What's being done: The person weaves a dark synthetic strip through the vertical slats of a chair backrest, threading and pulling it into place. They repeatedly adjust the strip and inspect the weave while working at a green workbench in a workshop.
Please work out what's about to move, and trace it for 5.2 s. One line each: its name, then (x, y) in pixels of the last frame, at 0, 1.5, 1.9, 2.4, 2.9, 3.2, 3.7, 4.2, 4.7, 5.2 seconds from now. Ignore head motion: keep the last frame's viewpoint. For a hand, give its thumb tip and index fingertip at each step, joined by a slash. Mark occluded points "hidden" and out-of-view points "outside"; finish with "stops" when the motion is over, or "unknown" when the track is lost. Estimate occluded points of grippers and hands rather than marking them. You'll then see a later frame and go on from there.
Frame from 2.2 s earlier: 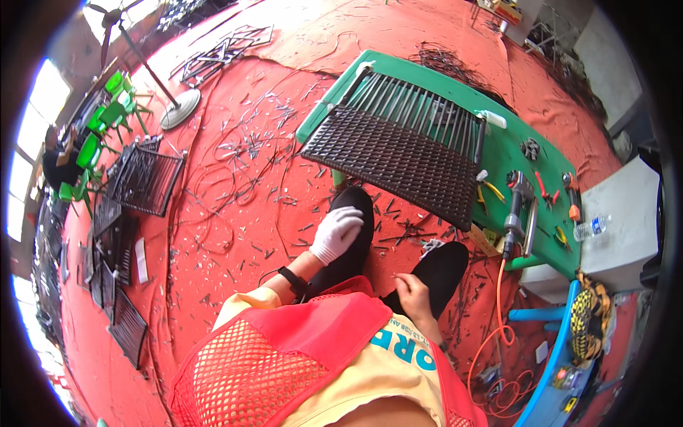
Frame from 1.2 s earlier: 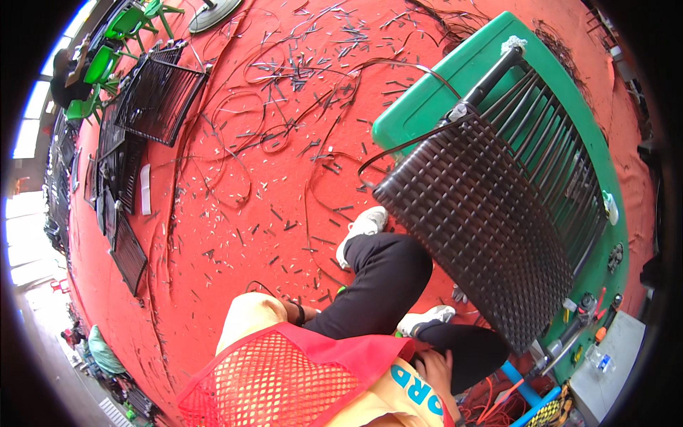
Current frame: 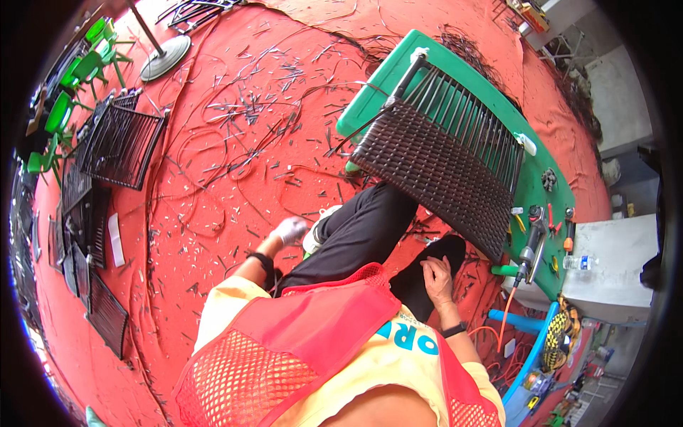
dark woven chair backrest: (446, 155) (425, 193) (424, 192) (425, 161) (417, 196) (416, 196) (425, 188) (427, 187) (416, 195) (416, 192)
left hand: (307, 225)/(304, 233) (240, 180)/(242, 187) (274, 171)/(279, 168) (316, 135)/(334, 125) (318, 117)/(326, 128) (327, 121)/(335, 137) (334, 123)/(338, 133) (355, 97)/(351, 104) (381, 94)/(371, 95) (364, 87)/(352, 85)
right hand: (426, 265)/(424, 264) (442, 272)/(429, 262) (443, 277)/(426, 276) (457, 258)/(442, 271) (547, 279)/(553, 255) (452, 238)/(452, 232) (462, 220)/(458, 217) (462, 137)/(459, 133) (392, 89)/(391, 92) (380, 88)/(387, 95)

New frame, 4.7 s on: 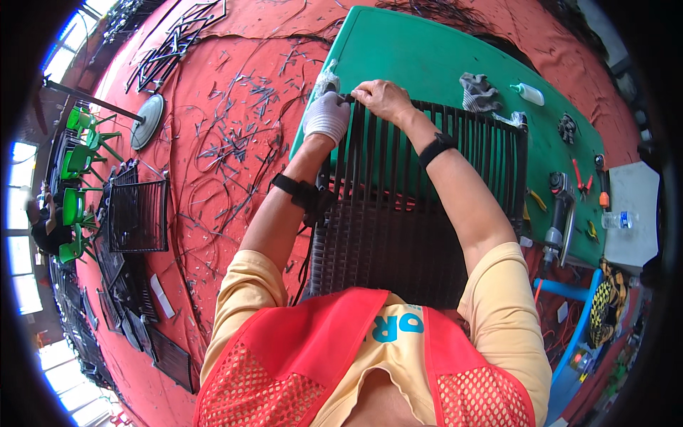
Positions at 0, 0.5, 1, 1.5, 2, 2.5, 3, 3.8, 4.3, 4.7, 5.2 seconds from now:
left hand: (345, 102)/(336, 106) (320, 105)/(310, 106) (325, 111)/(322, 107) (332, 108)/(328, 107) (357, 123)/(335, 97) (347, 100)/(344, 90) (318, 100)/(314, 85) (337, 110)/(322, 85) (257, 179)/(259, 164) (295, 221)/(304, 214) (292, 214)/(299, 209)
right hand: (353, 92)/(356, 93) (340, 97)/(353, 98) (329, 95)/(344, 102) (351, 93)/(365, 101) (359, 100)/(366, 107) (355, 98)/(360, 107) (343, 101)/(356, 103) (346, 96)/(348, 101) (488, 117)/(481, 103) (510, 270)/(506, 271) (484, 292)/(484, 293)

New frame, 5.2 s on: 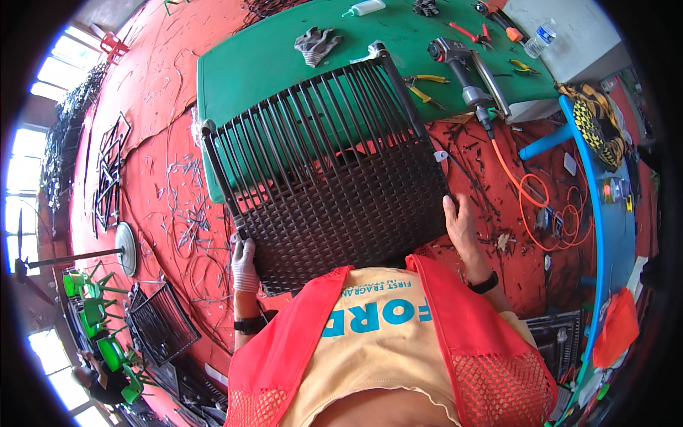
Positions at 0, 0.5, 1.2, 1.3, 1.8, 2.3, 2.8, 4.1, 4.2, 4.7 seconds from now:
dark woven chair backrest: (333, 176) (334, 175) (332, 181) (332, 180) (333, 179) (330, 181) (332, 181) (333, 178) (332, 179) (346, 160)
left hand: (248, 240)/(252, 233) (247, 237)/(250, 231) (250, 240)/(249, 230) (250, 239)/(250, 230) (250, 240)/(249, 232) (249, 246)/(248, 238) (249, 246)/(249, 237) (237, 195)/(232, 187) (283, 108)/(282, 97) (375, 63)/(371, 65)
right hand: (448, 193)/(453, 194) (376, 60)/(374, 57) (380, 56)/(376, 57) (380, 55)/(377, 56) (379, 62)/(381, 60) (385, 63)/(386, 58) (383, 64)/(385, 63) (387, 78)/(380, 56) (388, 82)/(382, 54) (391, 76)/(396, 74)

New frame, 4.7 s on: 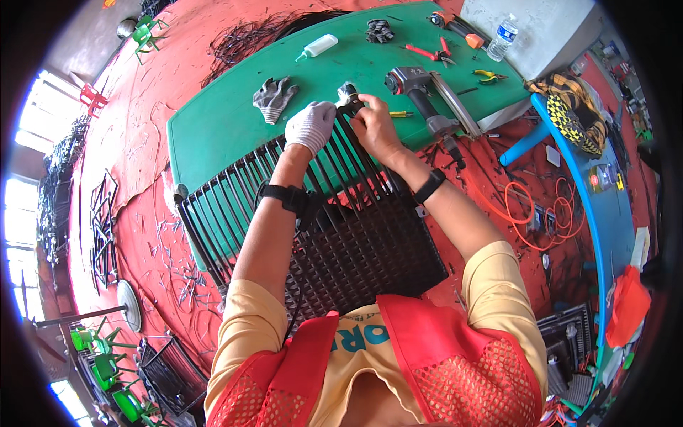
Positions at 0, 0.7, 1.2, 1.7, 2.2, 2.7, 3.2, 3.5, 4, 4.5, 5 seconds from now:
left hand: (333, 109)/(330, 110) (354, 117)/(355, 116) (348, 112)/(345, 107) (341, 115)/(344, 107) (345, 116)/(345, 108) (338, 116)/(341, 106) (333, 122)/(343, 109) (331, 119)/(335, 109) (332, 120)/(335, 113) (336, 121)/(325, 111) (342, 117)/(331, 118)
right hand: (352, 119)/(357, 116) (370, 87)/(376, 94) (362, 120)/(362, 132) (358, 113)/(362, 121) (378, 117)/(368, 123) (357, 121)/(348, 128) (353, 114)/(345, 118) (350, 118)/(342, 126) (353, 111)/(340, 125) (367, 101)/(350, 121) (348, 136)/(363, 145)

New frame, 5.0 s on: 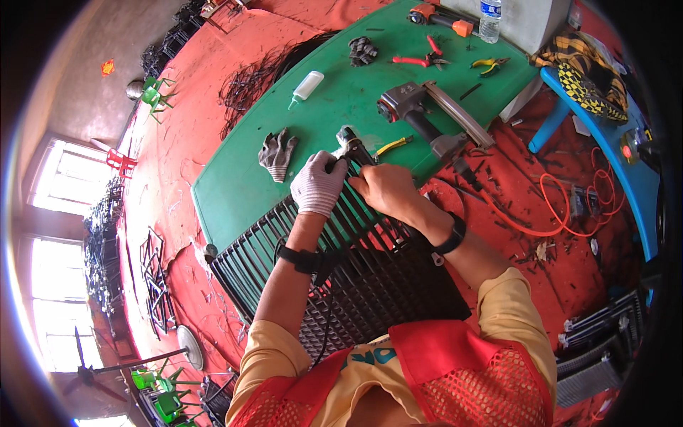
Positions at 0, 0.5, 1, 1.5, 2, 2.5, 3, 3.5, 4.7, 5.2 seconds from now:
left hand: (343, 162)/(333, 165) (344, 160)/(336, 163) (348, 156)/(339, 160) (346, 148)/(345, 155) (348, 154)/(349, 162) (347, 153)/(348, 155) (341, 158)/(345, 156) (340, 163)/(337, 152) (347, 166)/(343, 156) (345, 167)/(345, 152)
right hand: (352, 181)/(371, 185) (354, 168)/(358, 175) (354, 156)/(359, 163) (355, 146)/(360, 148) (355, 152)/(360, 158) (361, 152)/(368, 153) (379, 150)/(371, 160) (357, 153)/(355, 163) (368, 144)/(380, 148) (355, 141)/(352, 154)

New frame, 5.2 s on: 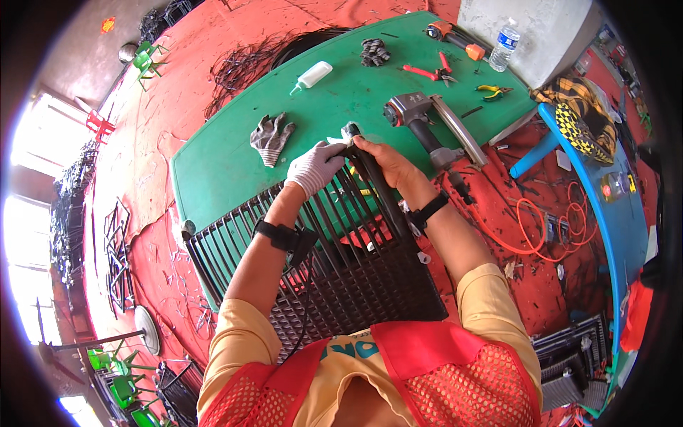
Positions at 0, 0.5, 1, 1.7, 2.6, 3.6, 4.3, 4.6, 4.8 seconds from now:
dark woven chair backrest: (320, 254) (320, 252) (320, 252) (326, 266) (317, 277) (340, 357) (332, 388) (308, 397) (313, 388)
left hand: (341, 161)/(342, 147) (344, 157)/(337, 153) (350, 150)/(346, 144) (303, 172)/(293, 167) (219, 290)/(218, 281) (318, 351)/(286, 303) (272, 389)/(255, 338) (299, 355)/(287, 321) (333, 270)/(342, 245)
right hand: (356, 137)/(350, 150) (353, 139)/(350, 149) (353, 139)/(354, 152) (359, 151)/(360, 133) (400, 169)/(401, 173) (435, 263)/(435, 236) (413, 300)/(420, 293) (404, 302)/(395, 277) (386, 313)/(395, 286)

